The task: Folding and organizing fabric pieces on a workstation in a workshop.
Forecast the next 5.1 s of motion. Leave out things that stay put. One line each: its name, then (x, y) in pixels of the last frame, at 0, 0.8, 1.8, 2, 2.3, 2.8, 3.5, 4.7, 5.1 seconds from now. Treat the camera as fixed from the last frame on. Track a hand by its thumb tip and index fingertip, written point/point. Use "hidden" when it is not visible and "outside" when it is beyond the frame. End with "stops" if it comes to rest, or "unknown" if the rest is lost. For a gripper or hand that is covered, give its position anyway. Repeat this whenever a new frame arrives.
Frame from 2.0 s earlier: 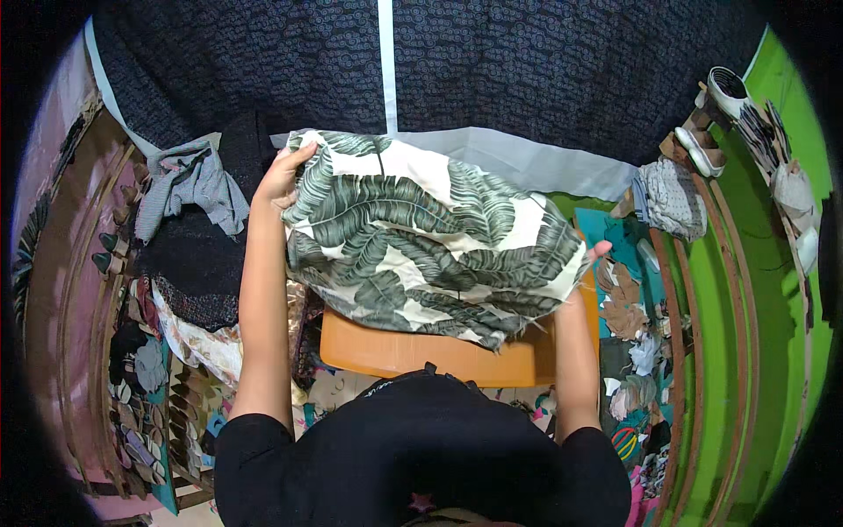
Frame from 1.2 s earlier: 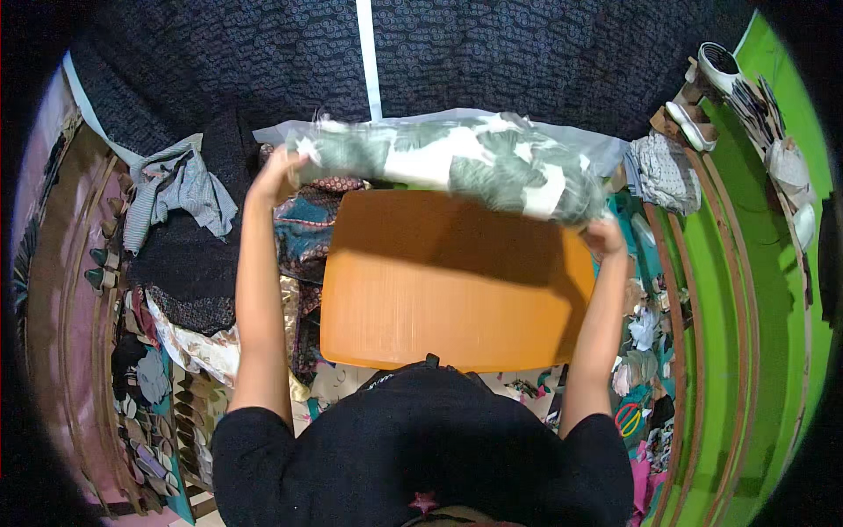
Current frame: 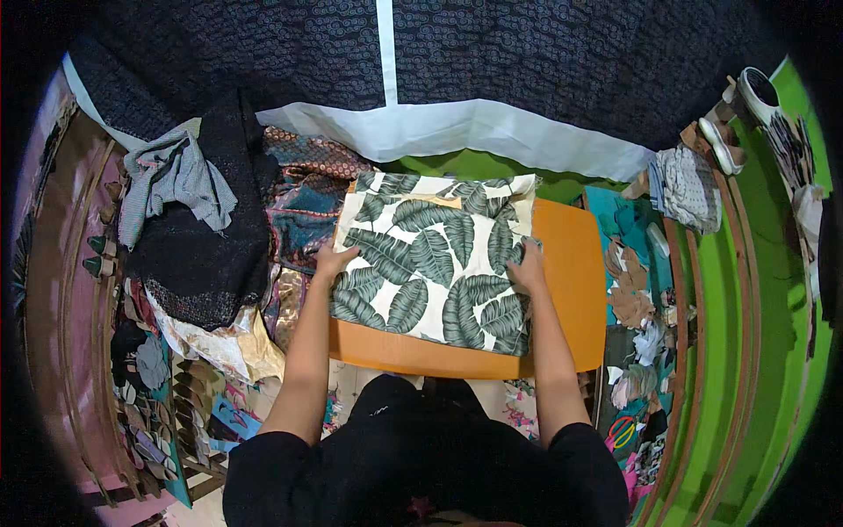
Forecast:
green leaf-print fabric: (432, 263) (435, 270) (432, 270) (432, 271) (428, 273) (422, 302) (422, 292) (437, 285) (442, 272)
left hand: (356, 249)/(353, 247) (337, 315)/(344, 296) (433, 340)/(424, 331) (439, 347)/(430, 330) (411, 330)/(422, 319) (398, 402)/(395, 392) (403, 419)/(393, 405) (422, 322)/(436, 306) (434, 252)/(441, 237)
right hand: (509, 263)/(525, 241) (508, 308)/(499, 296) (464, 333)/(468, 327) (458, 329)/(462, 322) (455, 325)/(466, 306) (492, 386)/(476, 367) (497, 244)/(482, 243) (485, 368)/(499, 338) (479, 317)/(497, 294)

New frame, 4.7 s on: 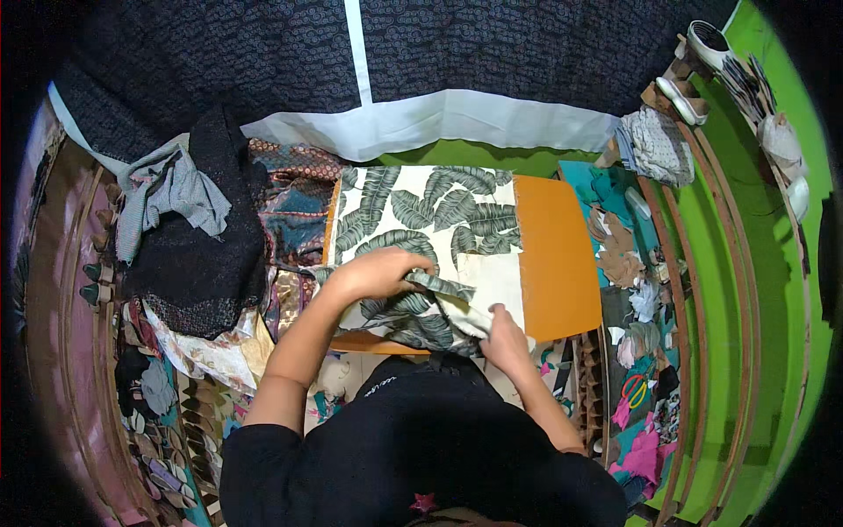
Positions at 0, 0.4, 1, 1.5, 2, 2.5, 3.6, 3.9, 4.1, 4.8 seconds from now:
green leaf-print fabric: (428, 257) (431, 245) (430, 233) (426, 235) (426, 234) (421, 237) (422, 244) (426, 253) (430, 236) (424, 227)
left hand: (418, 289)/(430, 273) (421, 223)/(426, 210) (389, 173)/(377, 154) (350, 258)/(329, 250) (331, 257)/(324, 258) (339, 283)/(312, 292) (328, 291)/(328, 297) (314, 292)/(325, 292) (310, 240)/(325, 237) (413, 252)/(398, 232)
right hand: (486, 336)/(496, 304) (473, 285)/(487, 261) (496, 186)/(498, 174) (501, 222)/(523, 213) (520, 208)/(525, 208) (508, 265)/(530, 257) (520, 301)/(526, 302) (543, 290)/(545, 293) (543, 223)/(544, 223) (471, 241)/(487, 217)

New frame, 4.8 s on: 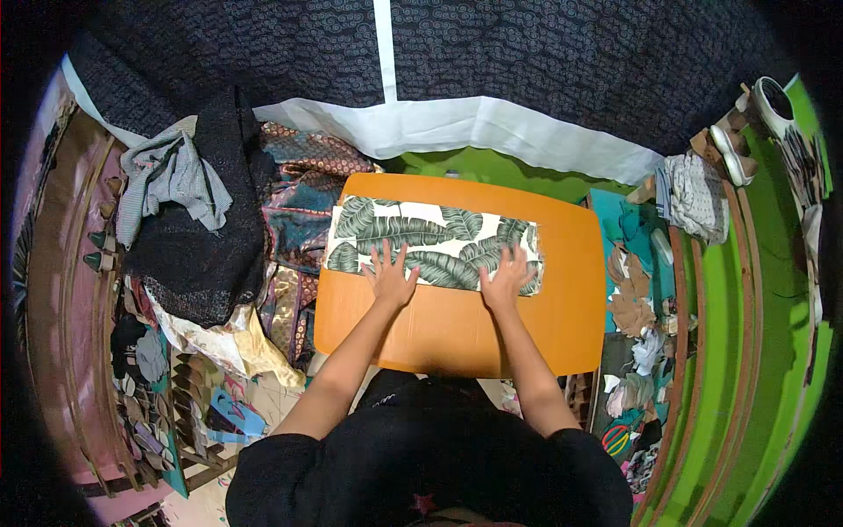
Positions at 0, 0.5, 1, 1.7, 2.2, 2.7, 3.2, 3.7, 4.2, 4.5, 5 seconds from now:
green leaf-print fabric: (435, 245) (435, 248) (431, 246) (502, 259) (488, 257) (485, 256) (485, 265) (486, 287) (586, 284) (665, 276) (683, 277)
left hand: (419, 269)/(406, 246) (444, 274)/(439, 247) (366, 262)/(346, 267) (504, 312)/(502, 287) (487, 292)/(485, 263) (474, 264)/(467, 236) (445, 282)/(426, 268) (464, 294)/(459, 278) (574, 254)/(577, 254) (656, 223)/(661, 239) (679, 251)/(677, 245)
right hand: (481, 269)/(502, 246) (466, 291)/(481, 265) (432, 265)/(445, 236) (542, 275)/(521, 268) (523, 277)/(524, 264) (491, 269)/(504, 244) (496, 285)/(523, 273) (498, 318)/(527, 307) (610, 301)/(606, 292) (680, 301)/(683, 294) (688, 303)/(694, 312)

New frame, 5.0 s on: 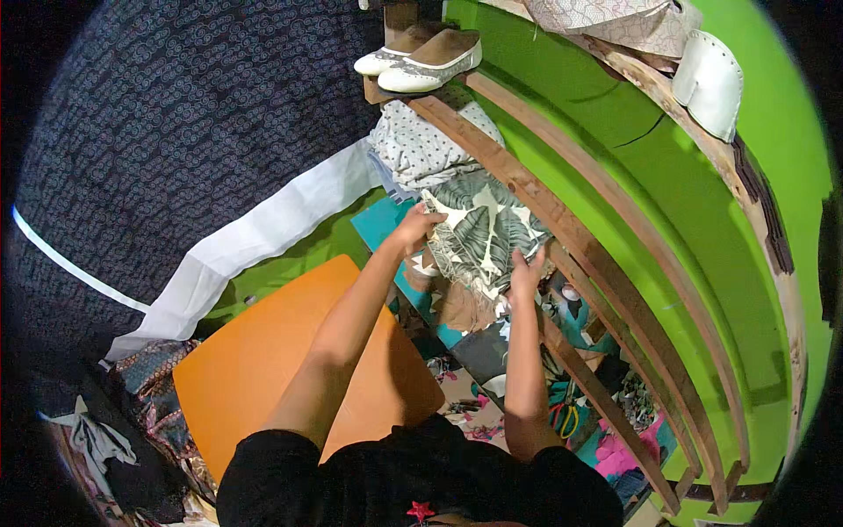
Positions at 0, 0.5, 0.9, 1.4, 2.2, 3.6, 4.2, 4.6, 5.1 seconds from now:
gray striped fabric: (92, 441) (92, 441) (92, 441) (92, 441) (92, 441) (161, 436) (200, 387) (264, 385) (257, 390)
left hand: (446, 217)/(445, 209) (440, 216)/(433, 216) (423, 232)/(417, 223) (323, 363)/(321, 358) (214, 500)/(215, 495) (144, 468)/(146, 449) (160, 387)/(169, 374) (258, 419)/(260, 422) (281, 455)/(283, 451)
right hand: (515, 249)/(539, 246) (506, 231)/(532, 221) (508, 238)/(543, 230) (349, 374)/(350, 349) (202, 484)/(185, 465) (153, 388)/(156, 389) (312, 385)/(299, 383) (325, 413)/(324, 401) (287, 391)/(294, 367)

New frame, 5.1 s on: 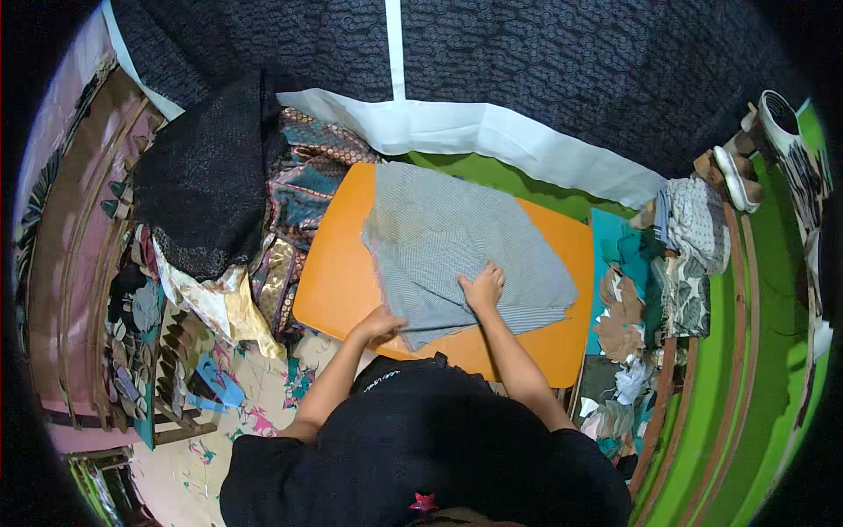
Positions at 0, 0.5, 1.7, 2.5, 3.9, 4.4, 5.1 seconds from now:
gray striped fabric: (458, 253) (453, 255) (444, 269) (446, 272) (482, 101) (436, 208) (434, 262)
left hand: (405, 318)/(405, 314) (370, 239)/(358, 238) (378, 277)/(364, 273) (408, 242)/(406, 232) (383, 46)/(394, 35) (345, 231)/(360, 225) (323, 317)/(330, 298)
right hand: (464, 276)/(488, 265) (475, 277)/(482, 267) (516, 306)/(541, 299) (518, 269)/(537, 261) (644, 139)/(636, 117) (558, 301)/(551, 280) (525, 361)/(522, 355)

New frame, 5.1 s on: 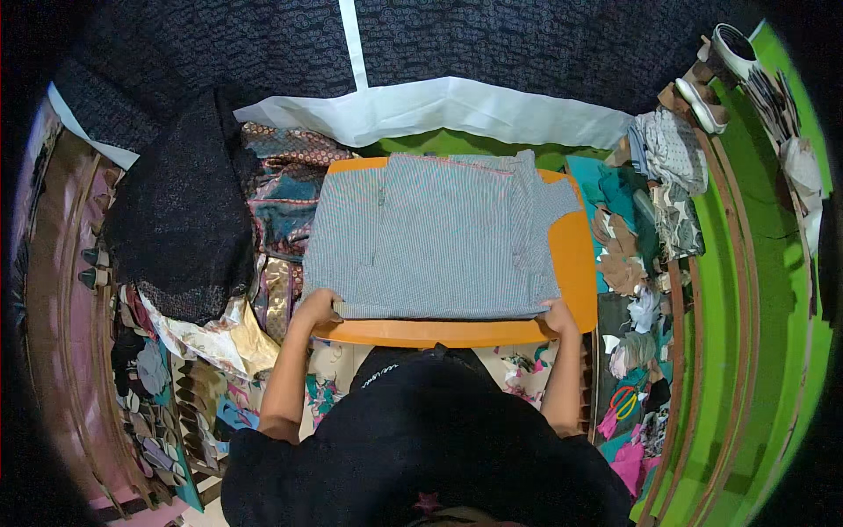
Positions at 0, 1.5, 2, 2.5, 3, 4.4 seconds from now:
gray striped fabric: (437, 240) (437, 253) (434, 257) (437, 262) (437, 270) (438, 261)
left hand: (338, 323)/(340, 303) (365, 300)/(352, 291) (362, 308)/(350, 301) (356, 324)/(347, 328) (357, 342)/(353, 347) (460, 290)/(452, 265)
right hand: (543, 314)/(538, 309) (506, 281)/(523, 277) (523, 288)/(540, 275) (527, 309)/(537, 303) (537, 310)/(548, 295) (527, 242)/(541, 239)

